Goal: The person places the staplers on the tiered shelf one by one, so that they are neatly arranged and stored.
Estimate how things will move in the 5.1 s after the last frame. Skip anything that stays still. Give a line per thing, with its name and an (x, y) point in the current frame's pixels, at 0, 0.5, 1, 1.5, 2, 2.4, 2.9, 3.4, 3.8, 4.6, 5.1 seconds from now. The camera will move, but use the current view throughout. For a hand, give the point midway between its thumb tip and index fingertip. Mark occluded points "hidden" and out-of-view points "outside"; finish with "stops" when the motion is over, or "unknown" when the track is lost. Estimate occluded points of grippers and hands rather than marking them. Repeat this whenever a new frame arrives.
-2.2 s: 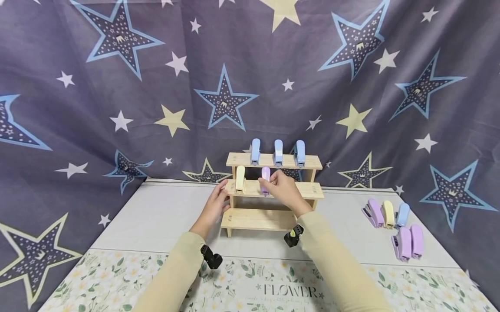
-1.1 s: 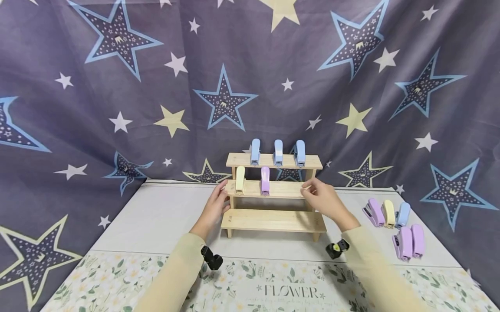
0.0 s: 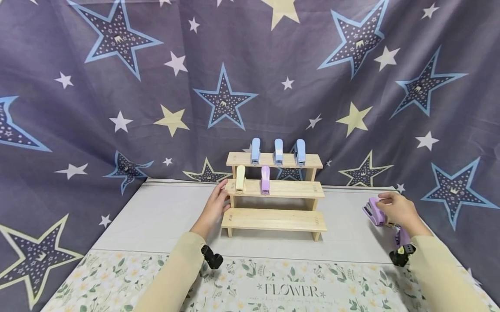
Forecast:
purple stapler: (375, 211) (375, 211) (373, 212) (368, 215) (364, 206) (353, 191) (328, 183) (302, 181) (292, 180) stops
right hand: (371, 199) (373, 203) (369, 212) (364, 216) (360, 206) (348, 192) (324, 184) (298, 183) (287, 182) (302, 184) (349, 203)

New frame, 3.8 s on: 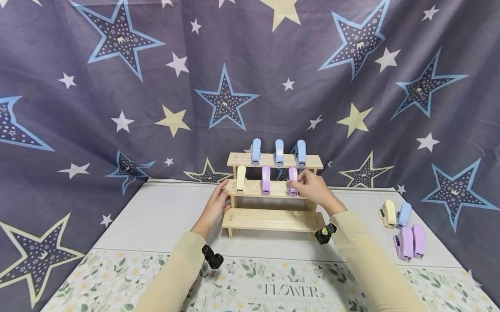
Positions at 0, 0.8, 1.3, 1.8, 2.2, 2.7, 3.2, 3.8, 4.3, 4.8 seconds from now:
purple stapler: (405, 243) (405, 243) (405, 243) (405, 243) (405, 243) (402, 243) (399, 244) (368, 221) (328, 191) (309, 182)
right hand: (288, 182) (302, 185) (350, 204) (393, 225) (403, 232) unknown

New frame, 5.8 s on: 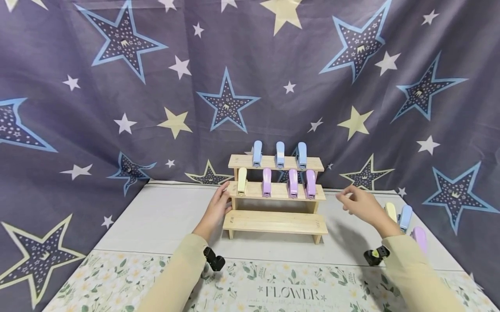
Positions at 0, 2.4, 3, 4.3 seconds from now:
purple stapler: (420, 239) (406, 237) (358, 224) (260, 215)
right hand: (333, 195) (401, 231) (353, 221) (256, 213)

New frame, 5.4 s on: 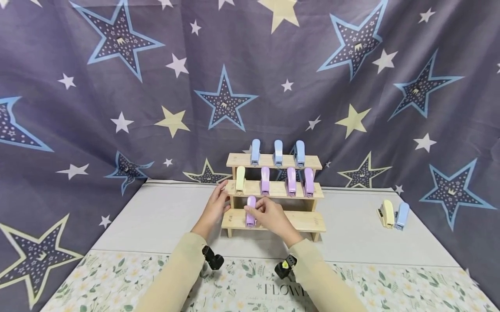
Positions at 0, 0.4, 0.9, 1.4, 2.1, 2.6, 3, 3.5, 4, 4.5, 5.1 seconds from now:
pale yellow stapler: (387, 213) (387, 213) (387, 213) (387, 213) (386, 213) (383, 216) (378, 216) (354, 211) (316, 213) (284, 213) (275, 212)
right hand: (245, 208) (262, 215) (319, 216) (380, 205) (384, 209) (378, 220) (374, 218) (348, 214) (312, 217) (280, 215) (270, 213)

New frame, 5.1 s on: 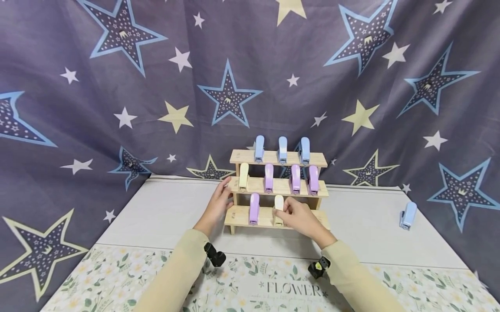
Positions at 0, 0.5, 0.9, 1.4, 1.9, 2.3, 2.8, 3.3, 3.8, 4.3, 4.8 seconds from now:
light blue stapler: (409, 215) (409, 215) (409, 215) (409, 215) (408, 216) (408, 216) (408, 216) (406, 216) (390, 214) (358, 213) (324, 213)
right hand: (274, 211) (274, 210) (284, 211) (323, 213) (386, 210) (411, 210) (405, 213) (405, 213) (386, 210) (351, 209) (318, 210)

